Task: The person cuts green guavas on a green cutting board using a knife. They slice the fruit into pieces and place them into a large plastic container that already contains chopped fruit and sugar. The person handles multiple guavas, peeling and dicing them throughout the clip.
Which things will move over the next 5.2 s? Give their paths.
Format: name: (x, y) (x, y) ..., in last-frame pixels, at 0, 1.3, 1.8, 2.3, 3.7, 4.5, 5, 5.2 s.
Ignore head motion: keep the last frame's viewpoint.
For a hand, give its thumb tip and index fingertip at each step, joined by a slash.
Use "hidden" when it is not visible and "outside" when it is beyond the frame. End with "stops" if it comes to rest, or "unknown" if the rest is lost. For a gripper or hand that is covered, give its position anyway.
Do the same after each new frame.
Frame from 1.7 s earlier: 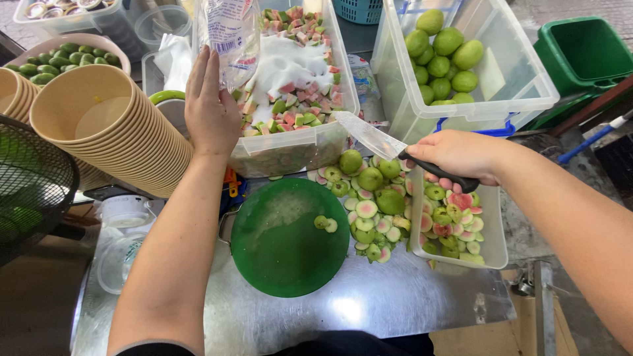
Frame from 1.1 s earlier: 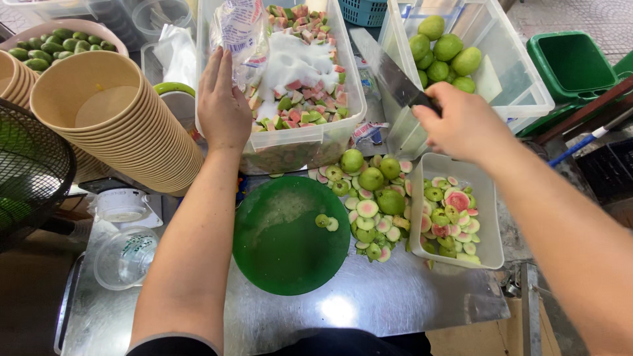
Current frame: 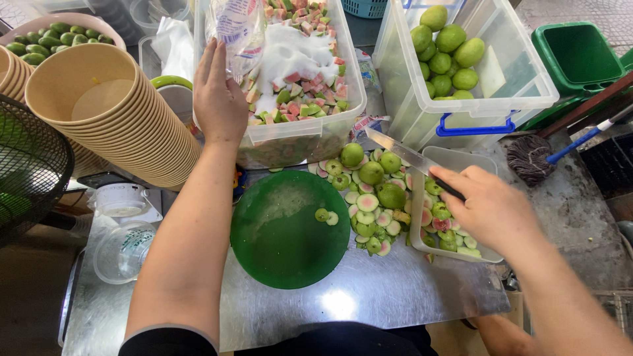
black-handled kitchen knife: (415, 161) (391, 249) (394, 258) (393, 258) (388, 259) stops
printed plastic sugar bag: (238, 32) (304, 21) (298, 24) (284, 15) (273, 9) (283, 18) stops
left hand: (226, 81)/(221, 45) (255, 52)/(279, 26) (256, 38)/(277, 18) (230, 20)/outside (208, 17)/outside (210, 24)/outside unknown
right hand: (448, 198)/(436, 171) (402, 285)/(406, 266) (402, 288)/(406, 268) (400, 288)/(401, 270) (396, 286)/(398, 269) (396, 285)/(394, 268) stops

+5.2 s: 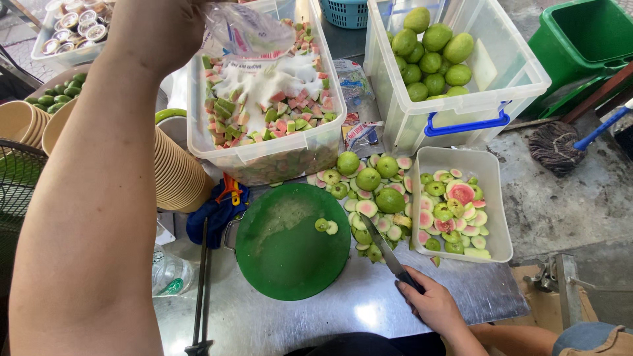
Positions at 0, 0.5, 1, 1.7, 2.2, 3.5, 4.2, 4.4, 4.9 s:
black-handled kitchen knife: (390, 257) (391, 254) (393, 255) (394, 250) (391, 246) (418, 250) (463, 242) (483, 223) (357, 243)
printed plastic sugar bag: (247, 34) (254, 29) (255, 34) (279, 40) (371, 45) (357, 106) stops
green guava: (390, 201) (390, 201) (390, 201) (390, 201) (390, 201) (390, 194) (396, 190) (361, 192) (280, 249)
left hand: outside/(198, 9) (209, 39)/(229, 27) (218, 44)/(232, 30) (263, 57)/(253, 50) (365, 72)/(353, 59) (379, 206)/(383, 185) (407, 200)/(402, 179) (354, 184)/(357, 172) (289, 260)/(271, 234)
right hand: (399, 285)/(397, 267) (400, 281)/(398, 263) (401, 280)/(398, 263) (405, 276)/(402, 261) (405, 275)/(402, 260) (424, 276)/(420, 268) (451, 278)/(453, 267) (469, 259)/(475, 244) (370, 273)/(373, 253)

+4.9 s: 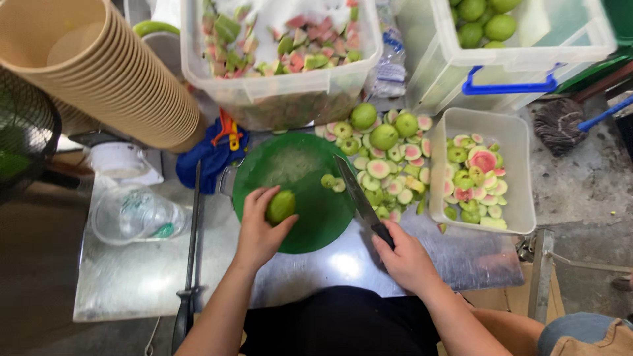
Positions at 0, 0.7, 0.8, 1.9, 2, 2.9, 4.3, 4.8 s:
black-handled kitchen knife: (365, 210) (339, 211) (340, 210) (339, 215) (342, 214) (326, 196) (330, 219) (314, 203)
green guava: (281, 206) (304, 197) (305, 195) (303, 194) (303, 194) (304, 192) (298, 202) (297, 202)
left hand: (292, 218)/(275, 189) (309, 210)/(294, 182) (308, 209)/(295, 182) (308, 207)/(292, 181) (307, 209)/(291, 183) (307, 208)/(292, 182) (304, 219)/(286, 192) (304, 217)/(287, 191)
right hand: (376, 241)/(380, 221) (354, 243)/(361, 227) (354, 244)/(362, 229) (360, 253)/(367, 238) (361, 250)/(367, 234) (341, 226)/(350, 219) (346, 252)/(351, 235) (329, 234)/(339, 226)

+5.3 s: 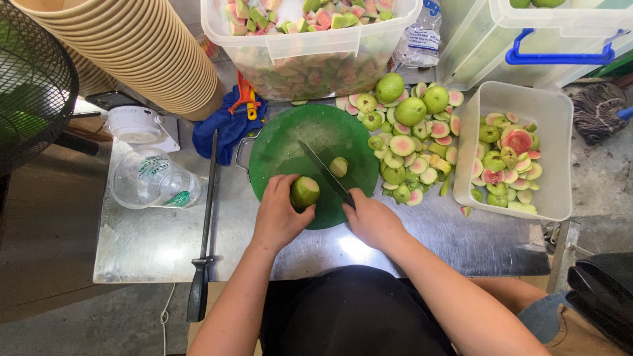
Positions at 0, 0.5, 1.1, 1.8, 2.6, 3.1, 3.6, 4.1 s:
black-handled kitchen knife: (331, 179) (327, 195) (334, 202) (331, 197) (328, 205) (330, 203) (327, 204) (322, 194)
left hand: (311, 208)/(296, 177) (312, 205)/(293, 172) (345, 155)/(339, 138) (339, 153)/(341, 145) (340, 161)/(340, 151) (342, 164)/(341, 151) (341, 163)/(340, 149) (310, 144)/(312, 131)
right hand: (346, 207)/(352, 194) (348, 228)/(356, 215) (345, 228)/(359, 219) (351, 222)/(359, 214) (355, 230)/(355, 217) (347, 225)/(352, 214) (348, 223)/(346, 203) (338, 216)/(346, 207)

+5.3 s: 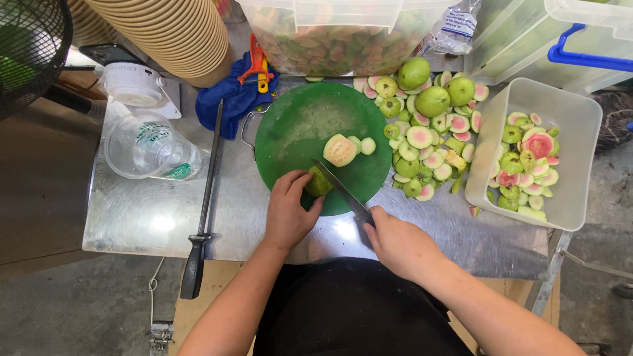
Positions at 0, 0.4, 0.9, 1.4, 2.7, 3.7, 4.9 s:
black-handled kitchen knife: (346, 195) (337, 184) (332, 182) (317, 166) (335, 203) (330, 200) (321, 202)
green guava: (318, 181) (320, 181) (319, 183) (315, 180) (321, 194) (324, 181) (322, 172)
left hand: (321, 200)/(310, 175) (322, 199)/(310, 177) (323, 199)/(310, 176) (319, 197)/(306, 175) (356, 154)/(355, 128) (344, 140)/(347, 125) (303, 200)/(295, 181)
right hand: (366, 228)/(377, 220) (353, 222)/(365, 213) (350, 215)/(361, 204) (336, 206)/(346, 198) (360, 227)/(357, 213) (343, 226)/(353, 220) (333, 230)/(345, 223)

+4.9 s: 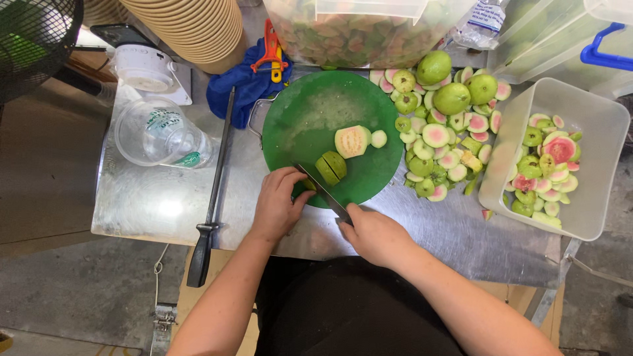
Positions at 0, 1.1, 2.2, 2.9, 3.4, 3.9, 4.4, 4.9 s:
black-handled kitchen knife: (329, 198) (321, 198) (397, 194) (361, 192) (348, 189) (357, 199) (329, 170) (344, 185)
left hand: (311, 194)/(304, 176) (293, 187)/(293, 182) (348, 60)/(350, 36) (330, 189)/(317, 156) (325, 196)/(311, 170) (325, 191)/(315, 175) stops
right hand: (340, 226)/(352, 220) (347, 232)/(354, 224) (404, 235)/(412, 222) (374, 226)/(383, 213) (363, 224)/(372, 214) (377, 232)/(391, 230) (344, 201)/(356, 196) (363, 221)/(376, 215)

